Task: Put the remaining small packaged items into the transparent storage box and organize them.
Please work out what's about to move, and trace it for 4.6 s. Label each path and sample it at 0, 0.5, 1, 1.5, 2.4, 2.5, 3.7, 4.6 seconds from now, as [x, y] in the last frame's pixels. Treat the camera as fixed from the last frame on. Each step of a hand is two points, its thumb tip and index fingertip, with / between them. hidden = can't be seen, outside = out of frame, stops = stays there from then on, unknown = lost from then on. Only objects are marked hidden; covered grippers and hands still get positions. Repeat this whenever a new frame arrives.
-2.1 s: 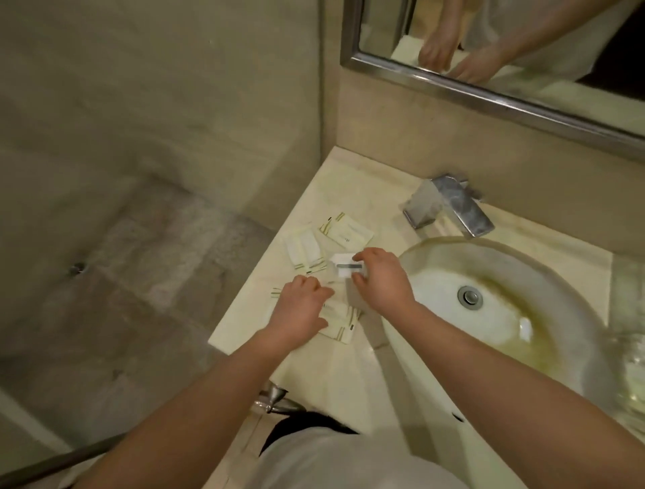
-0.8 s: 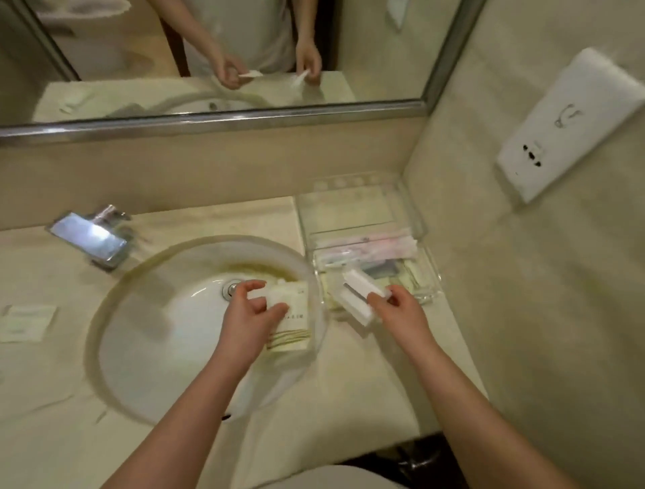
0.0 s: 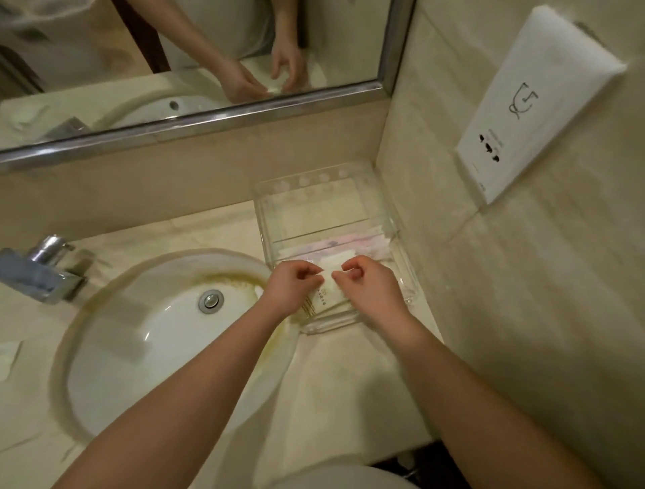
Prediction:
small white box with gray stripe: [329, 280] [334, 264] stops
cream packet with gold stripes: [328, 287] [319, 294] [317, 300] stops
cream packet with gold stripes: outside outside outside outside outside outside [290, 290] [331, 252]
cream packet with gold stripes: outside outside outside outside outside [64, 359] [376, 277] [351, 284]
left hand: [321, 279]/[323, 278] [300, 328]/[314, 308] [187, 374]/[197, 343] outside outside outside [265, 297]/[270, 295] [340, 247]/[337, 236]
right hand: [334, 274]/[343, 274] [331, 292]/[346, 283] [226, 336]/[230, 321] outside [27, 378]/outside [95, 362]/[49, 362] [384, 273]/[378, 262] [365, 271]/[363, 275]

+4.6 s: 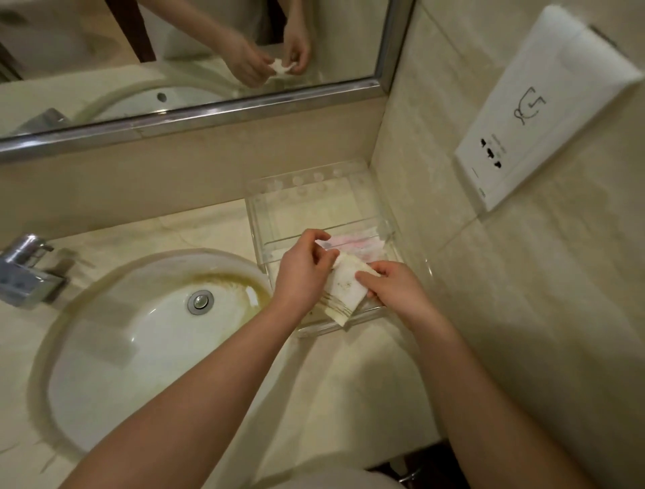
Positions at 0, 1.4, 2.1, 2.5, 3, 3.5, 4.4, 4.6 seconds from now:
cream packet with gold stripes: [324, 254] hidden [349, 245] stops
cream packet with gold stripes: [345, 287] hidden [364, 287] stops
cream packet with gold stripes: hidden outside [191, 344] [315, 266] [298, 270] [291, 274] [285, 243] [285, 243]
transparent storage box drawer: [338, 280] [338, 280] [338, 280] [338, 280] [338, 280] [337, 279] [333, 264] [332, 263]
left hand: [334, 250]/[331, 238] outside [152, 358]/[155, 333] [281, 324]/[276, 307] [299, 320]/[286, 312] [306, 339]/[289, 314] [303, 312]/[261, 279] [303, 299]/[265, 270]
right hand: [359, 274]/[357, 278] [97, 404]/[104, 390] [200, 341]/[204, 339] [326, 264]/[330, 275] [325, 268]/[341, 257] [294, 304]/[290, 275] [369, 284]/[405, 277] [354, 277]/[402, 270]

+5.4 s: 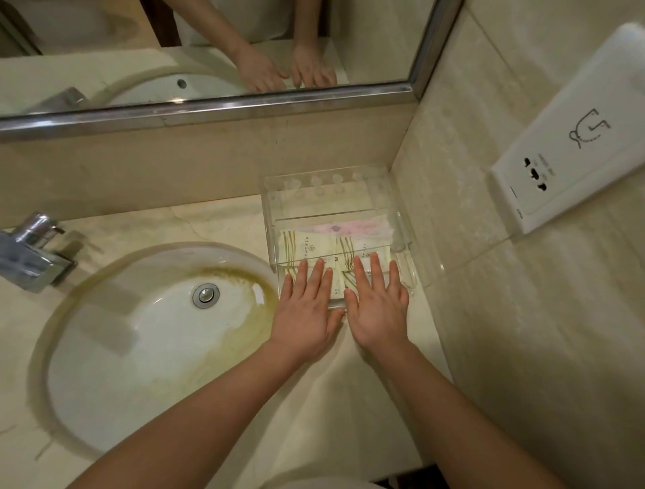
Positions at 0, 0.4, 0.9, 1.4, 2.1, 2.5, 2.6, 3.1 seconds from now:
cream packet with gold stripes: hidden hidden [384, 279] [394, 274] [382, 282] [369, 276] stops
transparent storage box drawer: [341, 261] [340, 260] [340, 262] [340, 262] [340, 262] [340, 262] [340, 262] [335, 246]
left hand: [342, 305]/[328, 268] [343, 304]/[330, 268] [353, 304]/[363, 267] [360, 295]/[368, 258] [336, 303]/[331, 264] [312, 320]/[300, 283] [303, 325]/[271, 290] [301, 295]/[291, 281]
right hand: [350, 286]/[360, 257] [344, 278]/[360, 247] [375, 315]/[373, 286] [358, 316]/[352, 295] [345, 312]/[348, 275] [374, 326]/[400, 298] [392, 315]/[414, 307] [373, 276]/[382, 278]

